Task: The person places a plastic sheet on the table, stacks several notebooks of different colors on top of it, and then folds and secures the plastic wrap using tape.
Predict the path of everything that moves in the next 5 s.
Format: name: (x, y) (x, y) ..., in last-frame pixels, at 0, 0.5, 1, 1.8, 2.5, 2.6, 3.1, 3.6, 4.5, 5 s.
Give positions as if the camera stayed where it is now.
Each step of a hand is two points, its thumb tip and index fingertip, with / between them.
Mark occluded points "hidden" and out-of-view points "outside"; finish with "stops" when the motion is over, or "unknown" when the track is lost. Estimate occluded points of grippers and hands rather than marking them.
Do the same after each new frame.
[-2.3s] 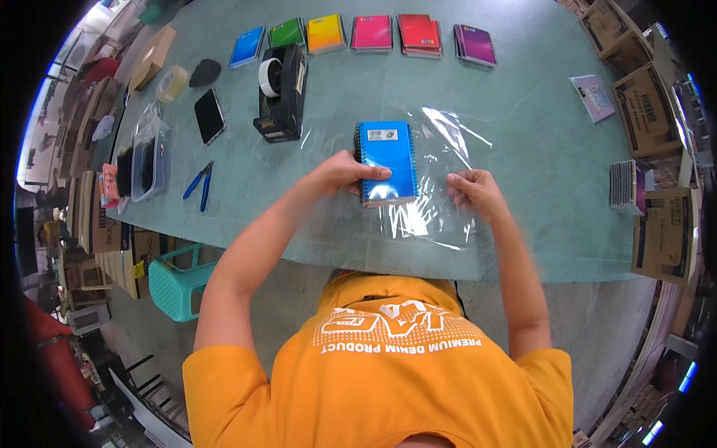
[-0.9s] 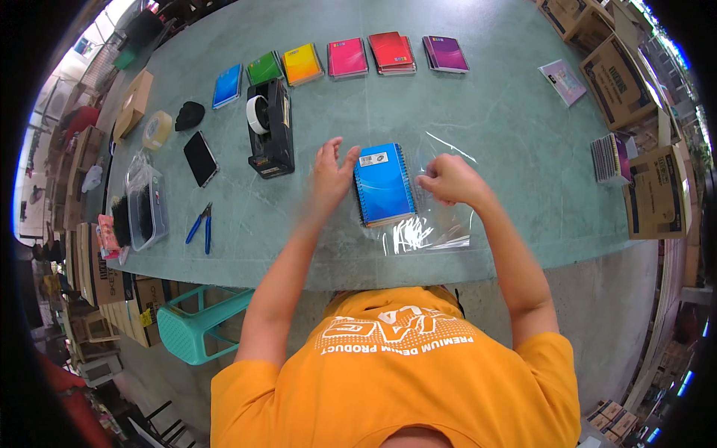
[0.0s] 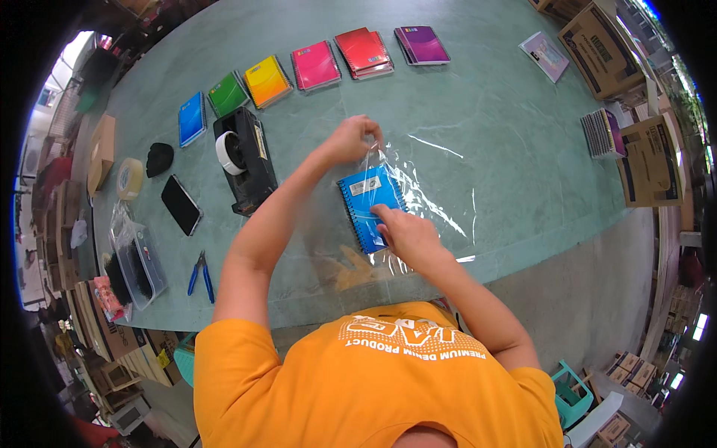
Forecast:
stack of spiral notebooks with blue cover: (373, 208) (373, 208) (373, 208) (373, 208) (373, 208) (373, 208) (373, 208) (373, 208) (386, 193) (385, 192)
clear plastic wrapping sheet: (392, 207) (385, 204) (364, 212) (383, 209) (382, 203) (387, 207) (386, 204) (386, 208) (386, 192) (385, 191)
left hand: (370, 144)/(379, 138) (368, 159)/(375, 148) (321, 182)/(319, 175) (389, 224)/(377, 227) (394, 220)/(378, 222) (380, 225)/(370, 226) (243, 184)/(240, 192) (334, 200)/(324, 206) (398, 220)/(361, 173) (359, 219)/(366, 203)
right hand: (381, 234)/(381, 218) (381, 235)/(376, 212) (379, 229)/(369, 199) (387, 239)/(366, 190) (399, 215)/(380, 201) (402, 213)/(389, 199) (393, 206)/(394, 194) (388, 214)/(383, 159) (383, 212)/(395, 168) (387, 205)/(396, 158)

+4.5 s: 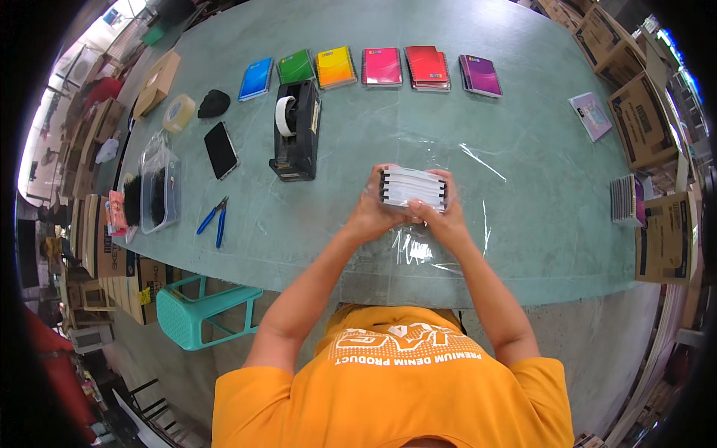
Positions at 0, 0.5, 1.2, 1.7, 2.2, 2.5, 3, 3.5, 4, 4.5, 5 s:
black smartphone: (221, 150) (221, 150) (221, 150) (221, 150) (221, 150) (221, 150) (221, 150) (221, 150) (221, 150) (221, 150) (213, 114)
left hand: (417, 219)/(396, 167) (384, 205)/(393, 191) (368, 173)/(372, 171) (387, 185)/(401, 168) (401, 185)/(398, 163) (389, 205)/(398, 185) (377, 205)/(378, 182) (284, 163)/(291, 174) (407, 194)/(401, 212) (301, 189)/(288, 187) (223, 127)/(200, 128)
right hand: (406, 207)/(427, 172) (412, 200)/(430, 163) (422, 209)/(413, 191) (416, 209)/(415, 195) (414, 187)/(425, 165) (417, 202)/(413, 185) (417, 209)/(414, 195) (424, 204)/(420, 192) (411, 207)/(411, 192) (411, 185)/(414, 153) (411, 222)/(417, 160)

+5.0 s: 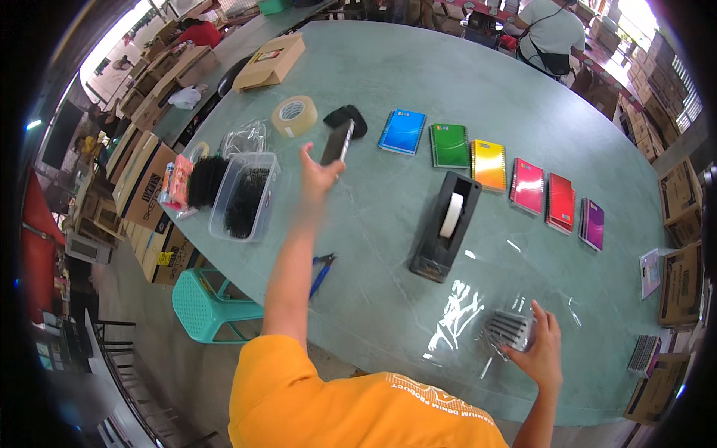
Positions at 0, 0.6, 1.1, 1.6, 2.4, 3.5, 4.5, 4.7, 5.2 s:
stack of spiral notebooks with blue cover: (510, 332) (502, 334) (548, 304) (529, 342) (530, 348) (521, 342) (519, 343) (521, 344) (525, 346)
clear plastic wrapping sheet: (510, 332) (500, 333) (542, 300) (529, 342) (530, 348) (520, 344) (529, 347) stops
black smartphone: (337, 143) (327, 87) stops
left hand: (344, 165)/(313, 149) (329, 103)/(315, 83) (450, 344)/(477, 305) (522, 363)/(536, 312) (530, 365)/(550, 348) (478, 403)/(496, 402) (540, 333)/(552, 317) (502, 350)/(524, 345) (519, 351)/(526, 322)
right hand: (505, 352)/(534, 305) (503, 356)/(523, 314) (557, 329)/(577, 305) (517, 362)/(543, 323) (516, 357)/(541, 341) (523, 366)/(527, 352) (516, 364)/(518, 357) (516, 365)/(522, 357) (530, 350)/(542, 341)

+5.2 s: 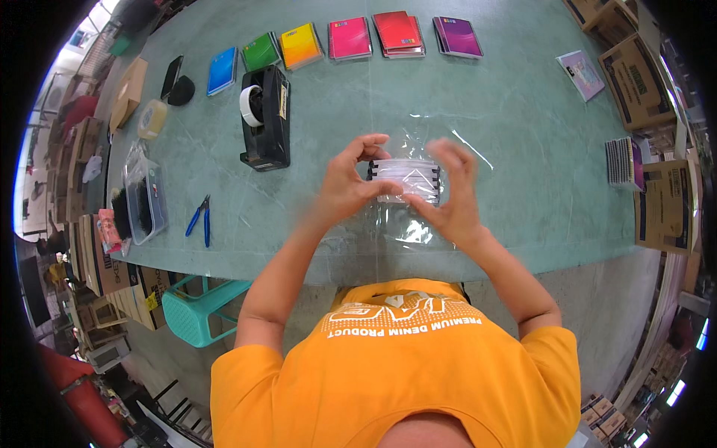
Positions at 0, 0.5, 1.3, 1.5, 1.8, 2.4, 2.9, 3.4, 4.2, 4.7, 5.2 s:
stack of spiral notebooks with blue cover: (403, 181) (399, 179) (397, 178) (400, 178) (399, 177) (400, 174) (582, 171) (625, 161) (619, 159) stops
clear plastic wrapping sheet: (403, 181) (400, 179) (394, 179) (396, 179) (396, 179) (401, 175) (586, 173) (628, 162) hidden hidden hidden
blue spiral notebook: (222, 71) (222, 71) (222, 71) (222, 71) (222, 71) (222, 71) (222, 71) (222, 71) (222, 71) (241, 65) (310, 15)
left hand: (398, 190)/(391, 155) (390, 200)/(395, 184) (250, 127)/(256, 137) (257, 123)/(259, 135) (260, 172)/(259, 181) (389, 200)/(362, 180) (583, 179)/(607, 154) (608, 173)/(626, 164) (311, 202)/(296, 177) (233, 77)/(222, 85) (283, 32)/(278, 30)
right hand: (411, 184)/(420, 167) (417, 195)/(404, 171) (421, 196)/(395, 173) (428, 195)/(402, 170) (420, 194)/(397, 165) (401, 178)/(399, 154) (589, 200)/(576, 195) (571, 277)/(573, 273) (448, 204)/(446, 164) (439, 127)/(438, 113) (298, 18)/(308, 20)

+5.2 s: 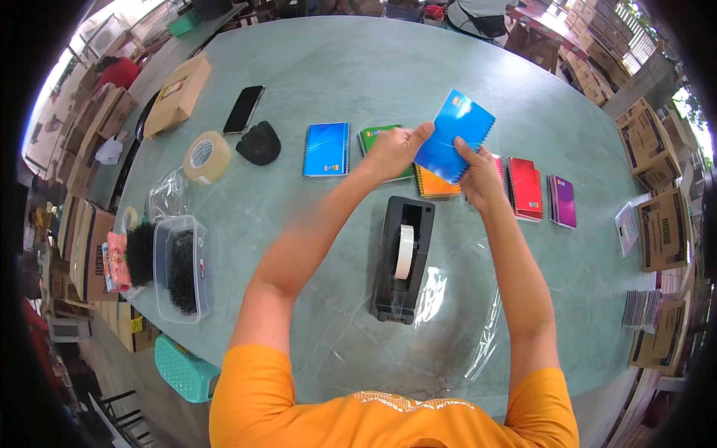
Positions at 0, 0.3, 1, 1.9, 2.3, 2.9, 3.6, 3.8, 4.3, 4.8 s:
blue spiral notebook: (455, 136) (484, 196) (498, 256) hidden hidden hidden hidden hidden hidden hidden
green spiral notebook: (379, 143) (384, 141) (505, 235) (527, 270) (542, 264) hidden hidden hidden hidden hidden
yellow spiral notebook: (437, 183) (437, 183) (431, 162) (539, 281) (548, 286) hidden hidden hidden hidden hidden
pink spiral notebook: (496, 170) (496, 170) (496, 170) (550, 261) (557, 257) hidden hidden hidden hidden hidden
red spiral notebook: (523, 186) (523, 186) (523, 186) (523, 186) (524, 184) (562, 269) (566, 254) (562, 253) (574, 274) (609, 262)
purple spiral notebook: (562, 202) (562, 202) (562, 202) (562, 202) (562, 202) (562, 202) (562, 202) (562, 202) (561, 198) (587, 260)
left hand: (424, 144)/(408, 131) (405, 166)/(396, 154) (430, 180)/(430, 173) (526, 236)/(544, 241) (495, 182)/(509, 177) (578, 247)/(571, 232) (547, 257)/(550, 225) (547, 266)/(548, 239) (555, 221)/(555, 214) (569, 262)/(576, 236)
right hand: (455, 143)/(450, 139) (487, 190)/(483, 187) (513, 239)/(501, 234) (551, 264)/(536, 258) (564, 266)/(556, 257) (564, 256)/(556, 243) (557, 259)/(567, 236) (550, 257)/(555, 241) (578, 269)/(566, 266) (584, 268)/(580, 252)

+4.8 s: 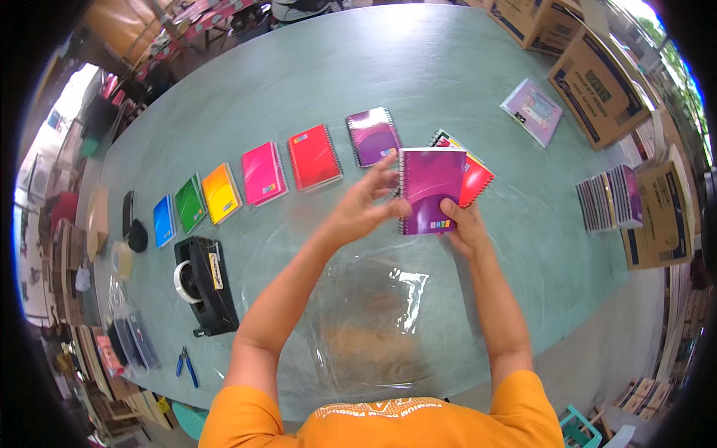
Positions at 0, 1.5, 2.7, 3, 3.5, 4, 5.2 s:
purple spiral notebook: (431, 190) (399, 233) (294, 237) (291, 238) (299, 255) (296, 282) (334, 308)
green spiral notebook: (189, 203) (189, 203) (199, 197) (188, 192) (287, 326) (271, 345) (292, 341)
left hand: (400, 208)/(399, 168) (344, 263)/(345, 228) (203, 213)/(196, 221) (185, 203)/(179, 197) (231, 192)/(217, 198) (271, 338)/(263, 311) (303, 313)/(314, 294)
right hand: (434, 202)/(432, 180) (406, 219)/(375, 217) (297, 227)/(294, 226) (294, 227)/(293, 230) (306, 257)/(292, 249) (299, 269)/(299, 263) (327, 282)/(307, 283)

